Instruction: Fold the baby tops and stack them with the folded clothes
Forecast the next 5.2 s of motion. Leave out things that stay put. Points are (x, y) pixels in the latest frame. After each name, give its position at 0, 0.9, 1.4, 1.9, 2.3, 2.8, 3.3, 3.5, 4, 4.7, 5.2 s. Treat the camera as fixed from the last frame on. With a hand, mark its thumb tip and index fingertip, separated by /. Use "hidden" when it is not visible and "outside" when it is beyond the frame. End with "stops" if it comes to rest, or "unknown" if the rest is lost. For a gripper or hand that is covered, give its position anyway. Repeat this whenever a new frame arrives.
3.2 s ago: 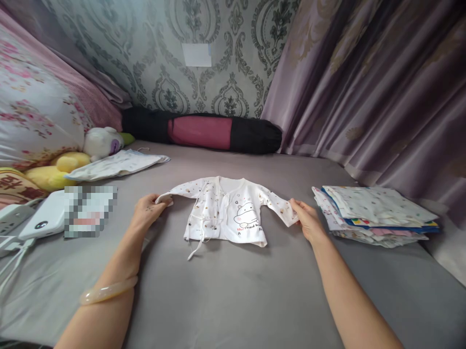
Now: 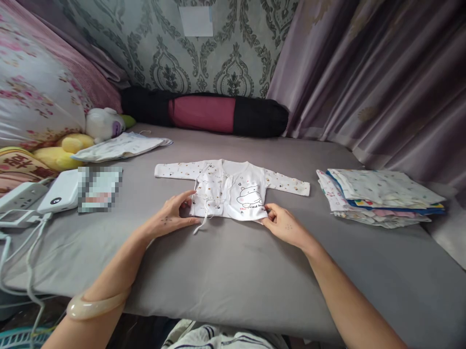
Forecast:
left hand: (198, 219)/(197, 194) (190, 208)/(196, 205) (200, 200)/(200, 198) (225, 210)/(221, 208) (221, 207)/(220, 211) (231, 202)/(231, 210) (205, 195)/(208, 192) (199, 196)/(204, 192) (228, 201)/(225, 197) (213, 197)/(215, 194) (219, 201)/(214, 187)
right hand: (263, 219)/(261, 212) (265, 217)/(263, 205) (267, 215)/(251, 199) (237, 207)/(234, 210) (240, 197)/(236, 202) (235, 190)/(233, 195) (227, 198)/(224, 202) (225, 204)/(220, 206) (251, 210)/(243, 215) (227, 172)/(228, 173) (231, 170)/(230, 172)

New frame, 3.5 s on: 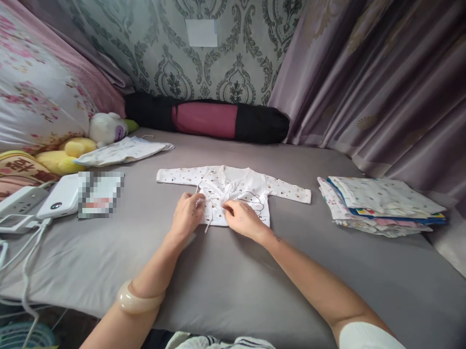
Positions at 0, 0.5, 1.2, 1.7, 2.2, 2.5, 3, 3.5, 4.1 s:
left hand: (201, 203)/(205, 198) (230, 208)/(227, 203) (215, 203)/(217, 200) (220, 208)/(215, 193) (223, 211)/(216, 195) (219, 210)/(229, 204) (218, 210)/(226, 212) (218, 214)/(224, 214) (218, 213)/(221, 216)
right hand: (227, 211)/(222, 213) (253, 218)/(245, 222) (228, 178)/(229, 179) (232, 176)/(231, 178) (234, 172)/(232, 175) (239, 176)/(235, 176) (243, 180)/(238, 179) (241, 183)/(234, 181) (235, 181)/(233, 178)

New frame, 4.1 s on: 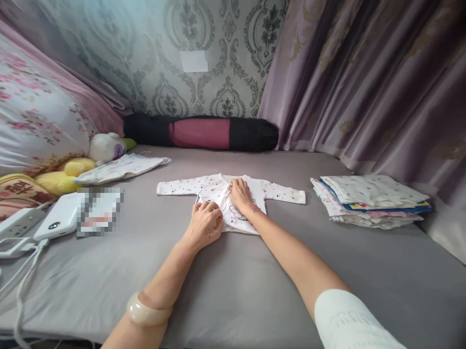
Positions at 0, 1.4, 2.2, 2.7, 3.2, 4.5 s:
left hand: (219, 219)/(221, 222) (239, 217)/(235, 202) (234, 209)/(228, 197) (232, 207)/(223, 193) (233, 207)/(224, 194) (199, 207)/(195, 211)
right hand: (233, 188)/(230, 185) (237, 187)/(242, 179) (246, 174)/(245, 175) (217, 176)/(215, 175) (217, 173)/(215, 173) (220, 192)/(228, 183)

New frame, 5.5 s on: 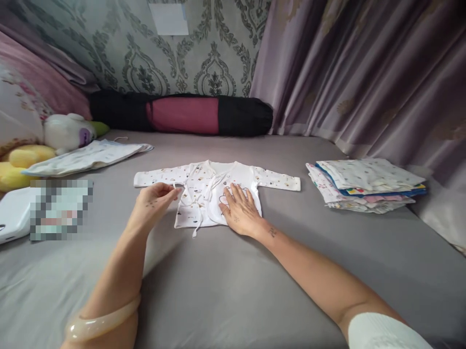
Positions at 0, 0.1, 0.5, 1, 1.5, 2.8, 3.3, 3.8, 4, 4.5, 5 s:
left hand: (183, 190)/(177, 196) (192, 191)/(188, 195) (187, 201)/(177, 202) (189, 214)/(178, 206) (186, 195)/(177, 199) (259, 208)/(258, 193) (259, 208)/(258, 193) (259, 208)/(257, 192) (258, 208)/(256, 193) (256, 204)/(253, 196) (255, 202)/(254, 195)

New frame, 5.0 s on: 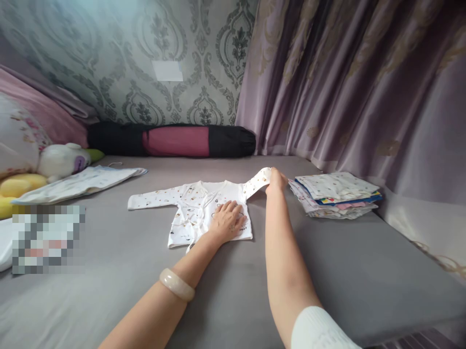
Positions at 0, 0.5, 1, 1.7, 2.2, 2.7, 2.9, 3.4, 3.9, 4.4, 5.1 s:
left hand: (244, 217)/(243, 210) (239, 199)/(238, 192) (245, 198)/(241, 185) (246, 198)/(243, 186) (221, 195)/(217, 189) (204, 199)/(204, 194) (206, 198)/(205, 188) (210, 203)/(211, 187) (208, 206)/(215, 195) (208, 205)/(211, 197) (209, 206)/(210, 197)
right hand: (271, 169)/(268, 168) (267, 164)/(267, 166) (268, 163)/(267, 164) (257, 161)/(257, 163) (243, 162)/(244, 164) (225, 178)/(226, 176) (220, 182)/(221, 179) (215, 188)/(216, 183) (213, 191)/(206, 187) (214, 196)/(215, 188) (229, 192)/(237, 185)

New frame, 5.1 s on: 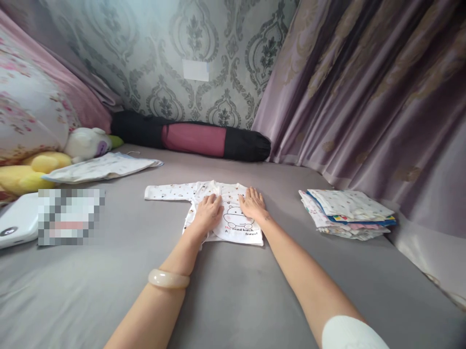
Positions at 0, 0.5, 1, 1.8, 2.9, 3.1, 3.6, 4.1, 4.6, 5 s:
left hand: (221, 207)/(222, 198) (228, 211)/(228, 201) (225, 205)/(226, 200) (203, 191)/(206, 189) unknown
right hand: (241, 195)/(249, 189) (233, 192)/(235, 185) (232, 192)/(234, 185) (215, 195)/(216, 188) (199, 195)/(207, 185) (199, 195)/(207, 185) (199, 195)/(203, 187) (199, 196)/(202, 187) (200, 194)/(202, 187) (196, 191)/(197, 186)

